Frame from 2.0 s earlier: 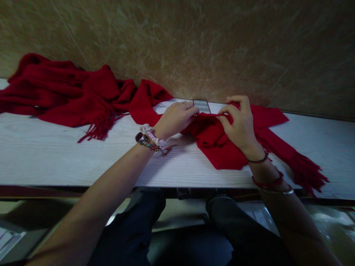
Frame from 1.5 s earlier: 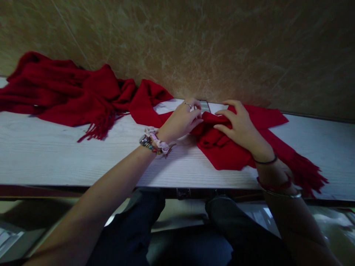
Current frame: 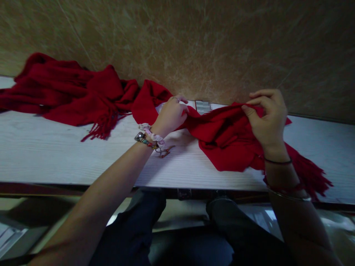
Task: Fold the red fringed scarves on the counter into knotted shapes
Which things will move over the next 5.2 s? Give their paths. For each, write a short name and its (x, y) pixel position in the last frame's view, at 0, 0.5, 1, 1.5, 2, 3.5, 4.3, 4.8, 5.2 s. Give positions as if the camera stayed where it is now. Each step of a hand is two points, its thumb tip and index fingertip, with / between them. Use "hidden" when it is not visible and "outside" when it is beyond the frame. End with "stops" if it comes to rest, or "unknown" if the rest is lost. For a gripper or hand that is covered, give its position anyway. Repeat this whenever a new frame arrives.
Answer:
red fringed scarf: (219, 133) (210, 137) (216, 132) (215, 136) (216, 136) (210, 126) (207, 118) (208, 116) (200, 120)
left hand: (184, 110)/(187, 112) (196, 111)/(193, 115) (187, 115)/(188, 115) (196, 111)/(192, 114) (192, 100)/(188, 107) (193, 107)/(189, 114) (194, 105)/(193, 109) (184, 103)/(186, 103) (197, 113)/(193, 117)
right hand: (244, 105)/(243, 107) (212, 123)/(208, 113) (239, 109)/(233, 106) (225, 125)/(224, 115) (237, 105)/(234, 111) (230, 127)/(219, 121) (221, 110)/(213, 100) (226, 99)/(223, 100) (201, 125)/(195, 114)

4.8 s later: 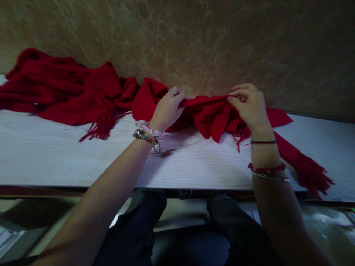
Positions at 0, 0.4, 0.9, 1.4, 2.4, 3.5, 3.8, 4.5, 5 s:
red fringed scarf: (211, 115) (203, 119) (205, 119) (207, 119) (209, 122) (203, 130) (210, 126) (204, 132) (203, 135)
left hand: (186, 102)/(188, 102) (199, 112)/(195, 116) (196, 113)/(196, 113) (189, 119)/(190, 119) (184, 112)/(184, 111) (195, 124)/(195, 124) (187, 115)/(187, 114) (190, 117)/(190, 116) (192, 119)/(191, 118)
right hand: (229, 98)/(226, 99) (204, 124)/(198, 113) (209, 112)/(206, 115) (215, 111)/(215, 102) (227, 99)/(223, 100) (203, 114)/(200, 105) (234, 96)/(227, 98) (206, 114)/(201, 109) (200, 122)/(197, 116)

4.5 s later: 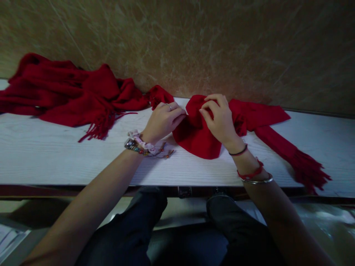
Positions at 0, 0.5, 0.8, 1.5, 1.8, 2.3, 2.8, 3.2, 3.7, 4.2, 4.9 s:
left hand: (185, 116)/(185, 115) (187, 117)/(186, 117) (184, 116)/(182, 115) (187, 120)/(187, 115) (174, 105)/(177, 103) (185, 116)/(186, 115) (180, 116)/(183, 115) (175, 103)/(177, 106) (185, 116)/(185, 116) (175, 108)/(178, 107) (185, 118)/(185, 117)
right hand: (200, 112)/(196, 107) (195, 121)/(192, 115) (201, 110)/(199, 110) (207, 109)/(204, 109) (230, 97)/(227, 98) (194, 123)/(190, 121) (203, 110)/(200, 109) (216, 108)/(213, 108) (199, 118)/(196, 120) (210, 112)/(209, 113) (197, 120)/(194, 121)

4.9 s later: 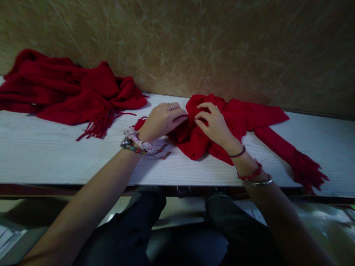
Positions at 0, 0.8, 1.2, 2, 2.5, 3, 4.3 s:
red fringed scarf: (197, 133) (205, 128) (206, 123) (198, 123) (197, 124) (197, 121) (203, 113)
left hand: (186, 117)/(185, 116) (181, 118)/(183, 116) (172, 104)/(174, 101) (149, 84)/(152, 85) (140, 93)/(142, 94) (141, 99)/(143, 98) (139, 90)/(146, 85)
right hand: (197, 119)/(194, 120) (214, 107)/(213, 108) (220, 103)/(217, 101) (213, 110)/(208, 99) (209, 113)/(205, 106) (209, 103)/(203, 97) (246, 88)/(239, 93)

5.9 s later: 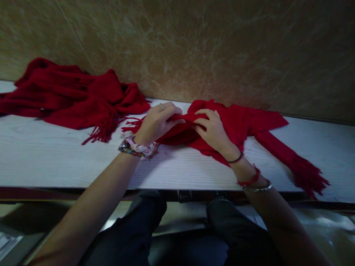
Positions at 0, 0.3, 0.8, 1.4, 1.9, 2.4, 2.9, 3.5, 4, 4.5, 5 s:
red fringed scarf: (193, 131) (193, 130) (195, 129) (195, 131) (194, 129) (195, 128) (196, 129) (196, 130) (199, 127) (202, 111) (204, 111)
left hand: (182, 117)/(181, 117) (171, 105)/(169, 107) (166, 105)/(166, 92) (187, 126)/(190, 123) (170, 107)/(172, 104) (171, 111)/(176, 110) (181, 120)/(185, 105) (160, 108)/(169, 104) (166, 103)/(174, 104) (161, 73)/(165, 74) (150, 79)/(155, 82)
right hand: (193, 125)/(191, 127) (198, 127)/(198, 128) (202, 124)/(199, 124) (198, 125)/(196, 126) (201, 126)/(197, 125) (203, 126)/(198, 124) (203, 123)/(198, 122) (209, 123)/(204, 121) (222, 116)/(215, 111) (257, 100)/(253, 97) (267, 102)/(262, 96)

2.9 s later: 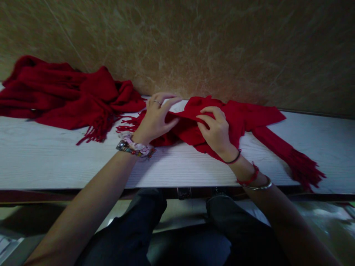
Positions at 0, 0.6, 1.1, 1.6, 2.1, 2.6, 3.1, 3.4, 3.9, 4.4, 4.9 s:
red fringed scarf: (192, 126) (192, 127) (195, 124) (198, 107) (199, 108) (197, 123) (201, 123) (198, 122) stops
left hand: (177, 117)/(180, 101) (155, 106)/(164, 101) (160, 100)/(169, 101) (154, 69)/(158, 69) (142, 75)/(148, 78) (168, 102)/(170, 95) (188, 110)/(192, 109) (177, 98)/(180, 101) (162, 106)/(163, 99) (160, 100)/(165, 96) (168, 117)/(174, 113)
right hand: (200, 120)/(195, 119) (206, 119)/(200, 118) (218, 112)/(211, 107) (253, 94)/(249, 92) (263, 96)/(258, 90) (224, 113)/(218, 113) (219, 115)/(214, 114) (220, 118)/(216, 118) (228, 108)/(226, 109) (237, 102)/(234, 103) (215, 112)/(214, 112)

